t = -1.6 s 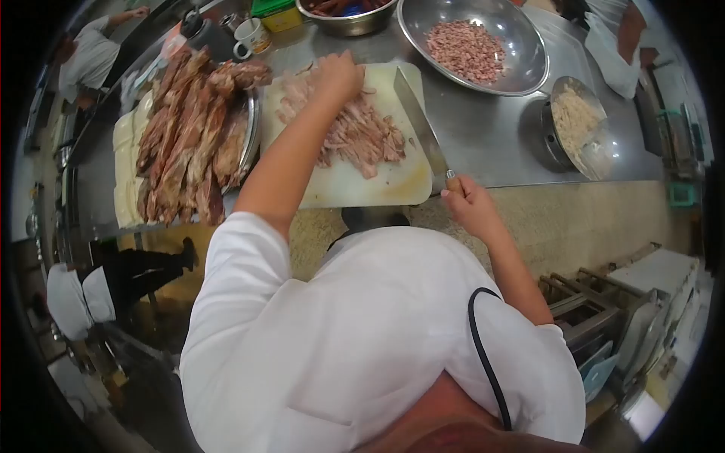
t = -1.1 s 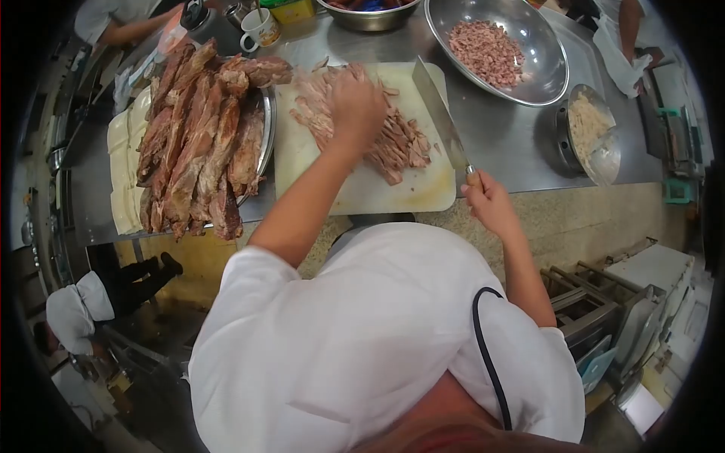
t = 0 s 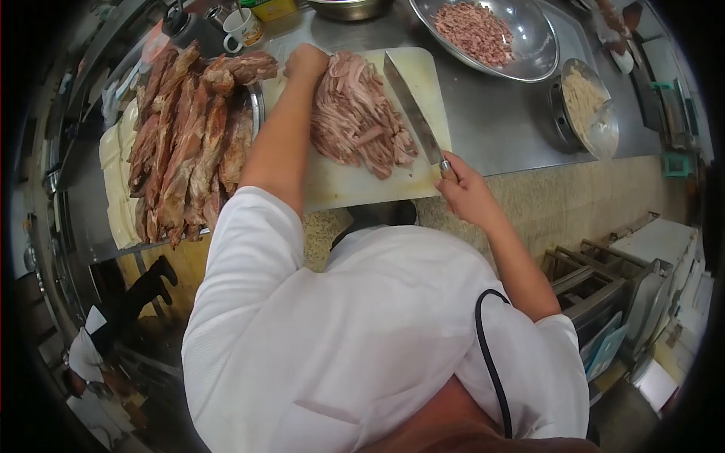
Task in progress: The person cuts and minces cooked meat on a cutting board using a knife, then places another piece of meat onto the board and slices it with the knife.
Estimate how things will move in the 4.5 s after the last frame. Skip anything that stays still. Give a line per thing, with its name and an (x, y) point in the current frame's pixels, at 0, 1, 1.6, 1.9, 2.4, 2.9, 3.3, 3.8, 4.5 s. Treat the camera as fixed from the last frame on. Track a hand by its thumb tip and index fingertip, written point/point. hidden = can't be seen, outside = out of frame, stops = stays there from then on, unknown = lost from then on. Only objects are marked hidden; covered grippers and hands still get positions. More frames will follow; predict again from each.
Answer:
large kitchen knife with wooden handle: (416, 119) (399, 112) (345, 119) (416, 115) (472, 135) (466, 133) (459, 129) (458, 124) (468, 128)
bunch of cooked meat strips: (357, 113) (358, 116) (346, 101) (354, 107) (350, 106) (347, 115) (359, 118) (351, 114) (342, 114)
left hand: (318, 52)/(309, 57) (350, 82)/(316, 64) (364, 98)/(357, 67) (390, 77)/(346, 54) (395, 103)/(384, 78) (409, 84)/(400, 69) (342, 48)/(335, 48) (397, 123)/(377, 95) (401, 134)/(373, 79)
right hand: (440, 183)/(437, 157) (410, 157)/(405, 146) (314, 151)/(323, 161) (417, 156)/(418, 159) (485, 182)/(480, 180) (484, 182)/(480, 179) (478, 176)/(474, 176) (478, 170)/(475, 169) (481, 166)/(481, 168)

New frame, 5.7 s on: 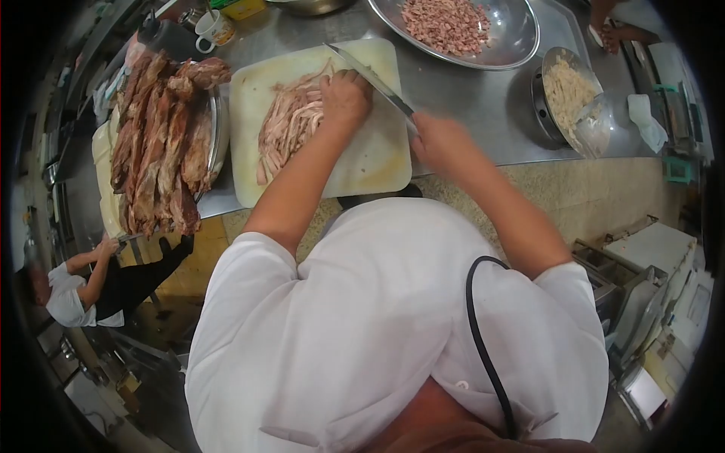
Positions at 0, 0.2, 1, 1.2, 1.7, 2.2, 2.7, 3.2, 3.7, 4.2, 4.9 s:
large kitchen knife with wooden handle: (384, 89) (385, 88) (382, 82) (385, 86) (389, 93) (379, 85) (375, 85) (374, 83) (378, 83) (385, 77) (380, 72)
left hand: (369, 85)/(365, 79) (370, 85)/(366, 79) (372, 83)/(365, 81) (371, 82)/(365, 80) (365, 85)/(365, 78) (364, 84)/(363, 78) (361, 85)/(360, 79) (361, 87)/(361, 81) (261, 146)/(238, 150) (269, 169)/(243, 188) (275, 161)/(250, 187)
right hand: (420, 137)/(421, 132) (419, 133)/(422, 130) (412, 124)/(418, 123) (416, 129)/(419, 126) (423, 138)/(425, 135) (411, 126)/(415, 126) (407, 123)/(409, 121) (404, 124)/(408, 121) (408, 119)/(415, 115) (421, 102)/(421, 97) (424, 94)/(425, 89)

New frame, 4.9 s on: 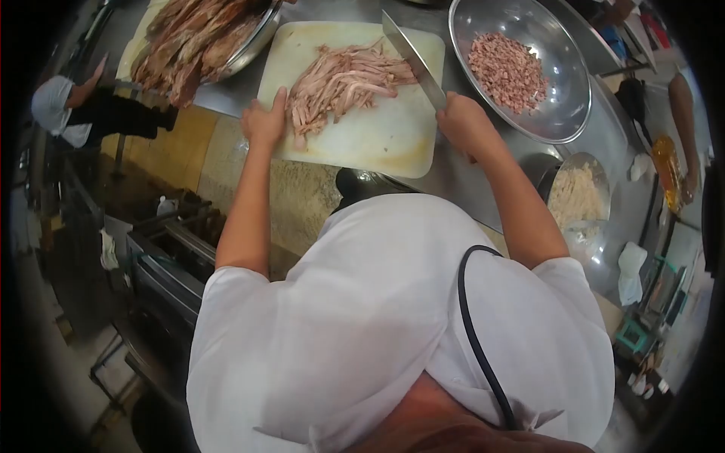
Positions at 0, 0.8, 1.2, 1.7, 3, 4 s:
large kitchen knife with wooden handle: (419, 71) (422, 73) (404, 49) (404, 53) (409, 67) (427, 77)
left hand: (285, 92)/(252, 102) (400, 69)/(400, 58) (400, 70)/(400, 63) (399, 68)/(398, 64) (396, 69)/(396, 64) (393, 71)/(388, 64)
right hand: (444, 112)/(448, 110) (456, 121)/(458, 114) (435, 89)/(434, 85) (434, 94)/(434, 89) (435, 107)/(441, 104) (453, 123)/(457, 119)

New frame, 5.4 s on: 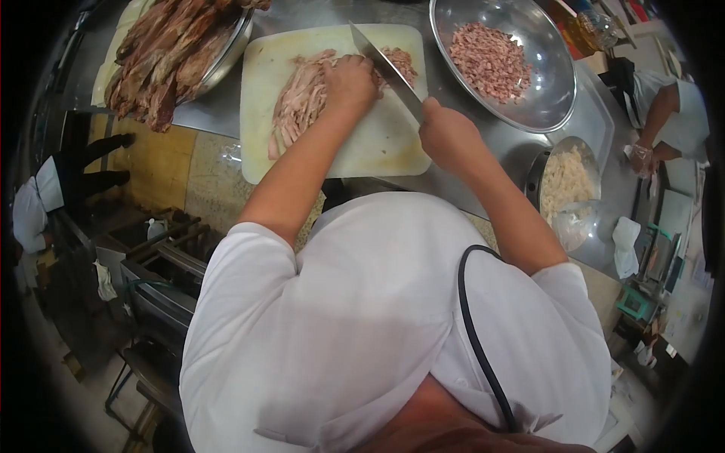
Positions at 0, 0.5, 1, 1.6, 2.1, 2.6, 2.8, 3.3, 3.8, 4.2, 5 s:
large kitchen knife with wooden handle: (397, 82) (394, 79) (388, 70) (386, 71) (381, 74) (375, 63) (384, 81) (381, 78) (371, 65) (351, 52) (384, 87)
left hand: (373, 75)/(369, 70) (374, 81)/(366, 72) (366, 73)/(358, 69) (364, 72)/(357, 67) (360, 71)/(357, 70) (355, 72)/(352, 67) (357, 71)/(353, 66) (355, 71)/(351, 67) (353, 69)/(350, 66) (356, 70)/(350, 67) (350, 69)/(339, 68)
right hand: (428, 121)/(430, 116) (430, 121)/(429, 115) (423, 111)/(424, 107) (424, 115)/(423, 109) (419, 116)/(419, 109) (409, 104)/(412, 99) (423, 125)/(422, 121) (420, 125)/(421, 122) (404, 102)/(403, 99) (384, 93)/(389, 88) (422, 134)/(424, 130)

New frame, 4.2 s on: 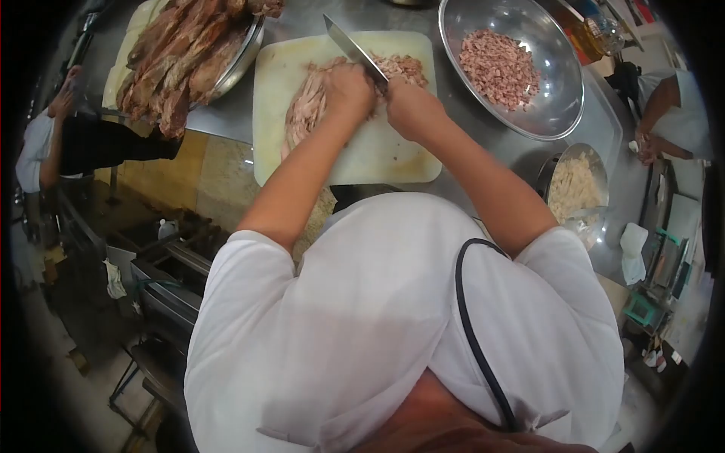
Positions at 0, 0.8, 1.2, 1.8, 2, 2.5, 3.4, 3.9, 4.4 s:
large kitchen knife with wooden handle: (362, 60) (395, 96) (366, 61) (361, 60) (386, 84) (369, 67) (388, 96) (376, 85) (359, 69)
left hand: (368, 77)/(361, 75) (362, 76)/(351, 76) (361, 76)/(352, 76) (360, 76)/(351, 77) (359, 77)/(351, 78) (355, 77)/(348, 78) stops
right hand: (395, 101)/(400, 96) (432, 143)/(434, 138) (400, 98)/(400, 93) (397, 99)/(397, 94) (426, 129)/(427, 124) (407, 107)/(404, 101) (431, 138)/(430, 133) (412, 121)/(412, 115) (394, 108)/(394, 103)

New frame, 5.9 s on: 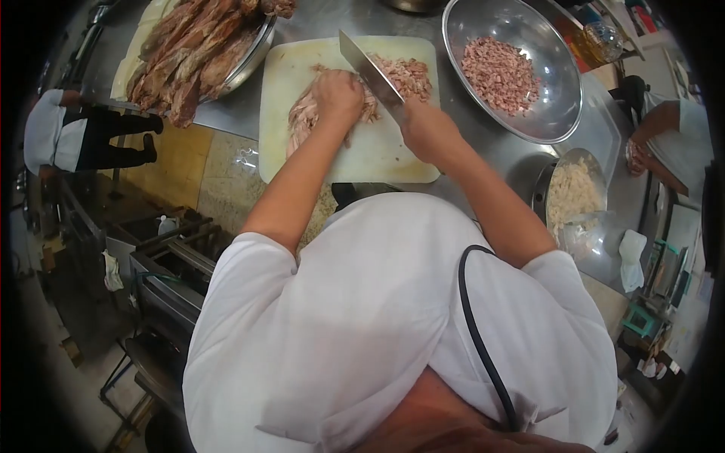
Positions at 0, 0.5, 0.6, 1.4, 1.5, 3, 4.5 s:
large kitchen knife with wooden handle: (378, 85) (358, 67) (371, 77) (362, 71) (370, 77) (377, 103) (370, 94)
left hand: (355, 80)/(348, 79) (353, 80)/(344, 83) (349, 80)/(340, 83) (348, 83)/(342, 83) (349, 84)/(342, 84) (346, 86)/(341, 88) (344, 87)/(333, 88)
right hand: (413, 121)/(413, 118) (392, 107)/(393, 103) (398, 108)/(400, 103) (395, 109)/(396, 104) (404, 116)/(404, 110) (420, 144)/(420, 137) (405, 125)/(405, 119)

